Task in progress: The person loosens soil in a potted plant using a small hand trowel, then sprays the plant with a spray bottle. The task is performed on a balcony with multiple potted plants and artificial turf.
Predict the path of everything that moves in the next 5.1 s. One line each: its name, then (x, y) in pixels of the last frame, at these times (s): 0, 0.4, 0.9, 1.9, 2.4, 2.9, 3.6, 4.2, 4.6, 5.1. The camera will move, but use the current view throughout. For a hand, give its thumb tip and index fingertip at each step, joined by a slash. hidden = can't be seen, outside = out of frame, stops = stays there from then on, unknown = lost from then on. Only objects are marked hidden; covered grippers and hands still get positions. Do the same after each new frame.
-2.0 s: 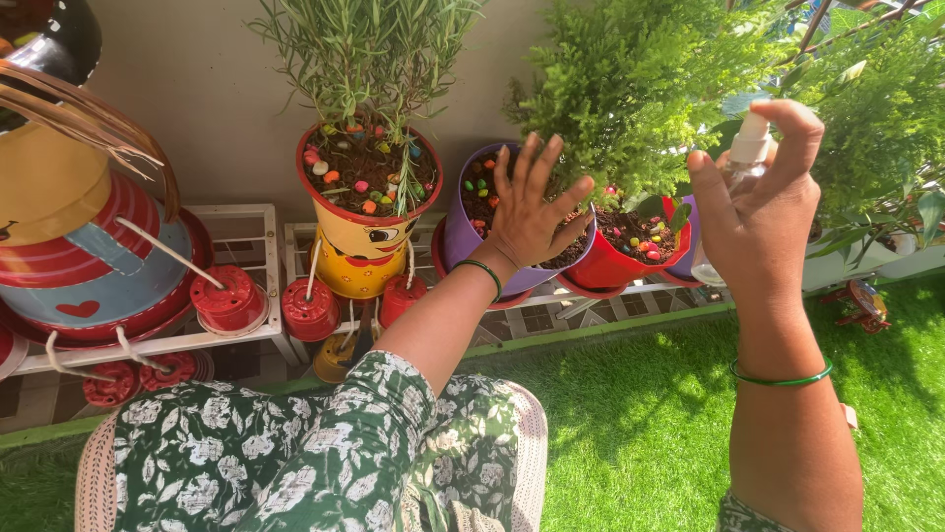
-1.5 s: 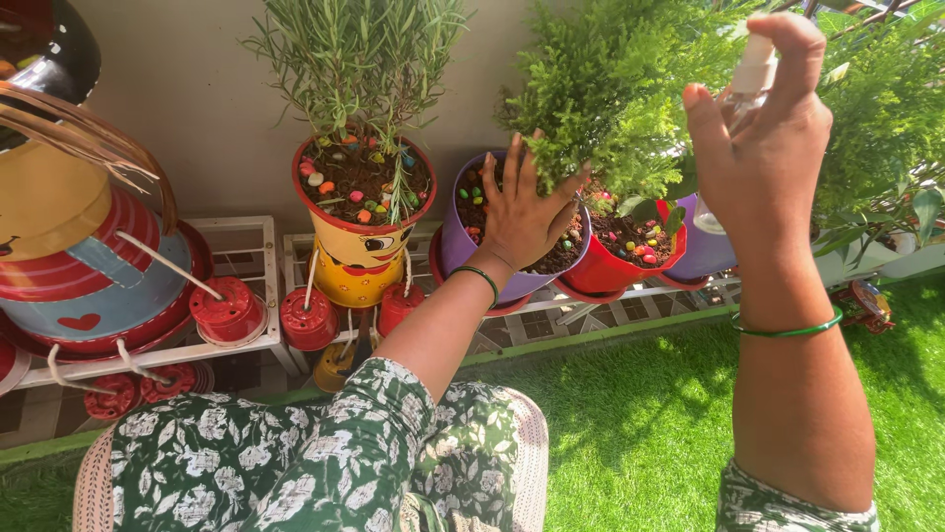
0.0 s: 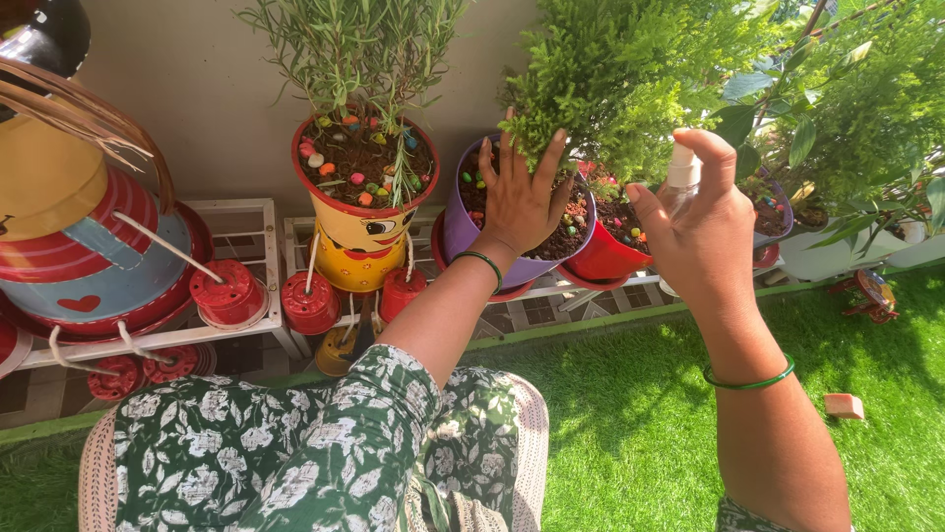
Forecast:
small clear spray bottle with white nozzle: (678, 210) (720, 157) (732, 160) (619, 204) (702, 143) (770, 98) (783, 94) (762, 125) (738, 150) (729, 165)
left hand: (568, 181)/(562, 132) (569, 184)/(568, 137) (563, 180)/(550, 127) (553, 189)/(485, 132) (572, 183)/(528, 113) unknown
right hand: (634, 189)/(688, 137) (670, 128)/(751, 71) (683, 133)/(770, 78) (572, 191)/(630, 130) (639, 126)/(724, 48) (714, 89)/outside (744, 72)/outside (703, 93)/(770, 28) (677, 131)/(742, 66) (671, 151)/(727, 80)

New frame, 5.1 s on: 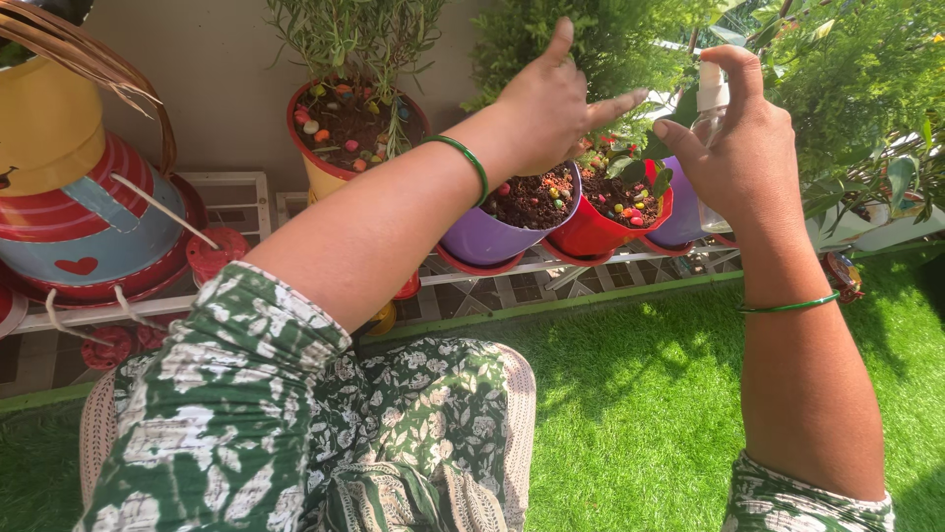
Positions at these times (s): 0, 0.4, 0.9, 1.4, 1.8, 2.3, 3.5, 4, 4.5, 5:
small clear spray bottle with white nozzle: (713, 142) (723, 124) (704, 101) (683, 113) (645, 137) (602, 106) (571, 49) (603, 94) (604, 60) (573, 61)
left hand: (575, 143)/(640, 91) (583, 148)/(595, 99) (580, 130)/(614, 48) (571, 135)/(550, 32) (574, 170)/(567, 63) (612, 157)/(587, 42) (586, 50)/outside (611, 102)/outside (635, 55)/outside (593, 57)/outside
right hand: (658, 129)/(712, 59) (671, 109)/(738, 35) (650, 90)/(718, 11) (624, 106)/(683, 30) (585, 128)/(636, 50) (637, 82)/(654, 18) (497, 171)/(515, 154) (543, 148)/(643, 141) (516, 158)/(601, 126) (521, 155)/(611, 132)

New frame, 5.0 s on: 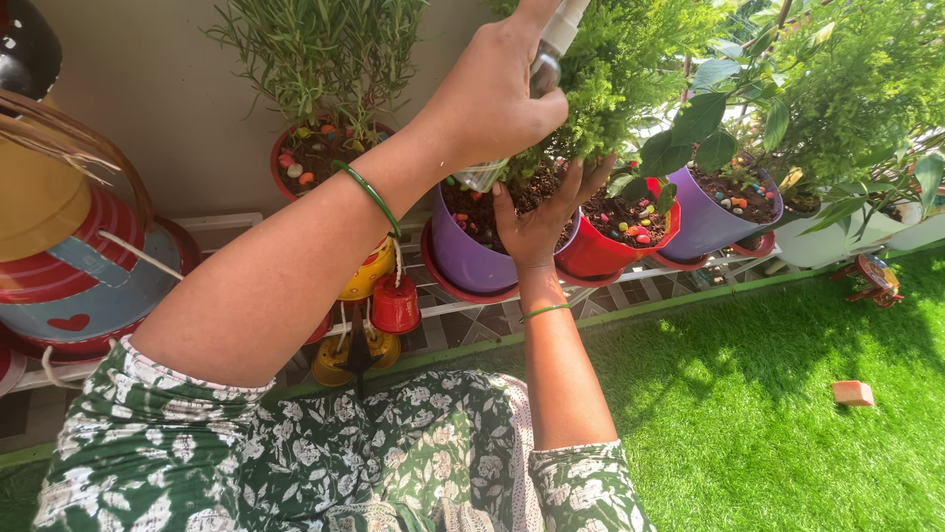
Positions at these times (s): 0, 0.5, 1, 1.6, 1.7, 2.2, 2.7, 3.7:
small clear spray bottle with white nozzle: (529, 92) (494, 120) (483, 119) (490, 131) (492, 133) (507, 126) (528, 120) (565, 120)
left hand: (549, 86)/outside (522, 123)/(535, 18) (508, 121)/(520, 27) (513, 130)/(531, 41) (514, 134)/(531, 46) (537, 129)/(557, 39) (559, 125)/(585, 24) (592, 118)/(630, 25)
right hand: (496, 185)/(583, 156) (499, 185)/(571, 162) (477, 192)/(500, 163) (512, 173)/(559, 143) (516, 172)/(565, 143) (518, 176)/(563, 153) (521, 179)/(588, 163) (493, 194)/(557, 153)

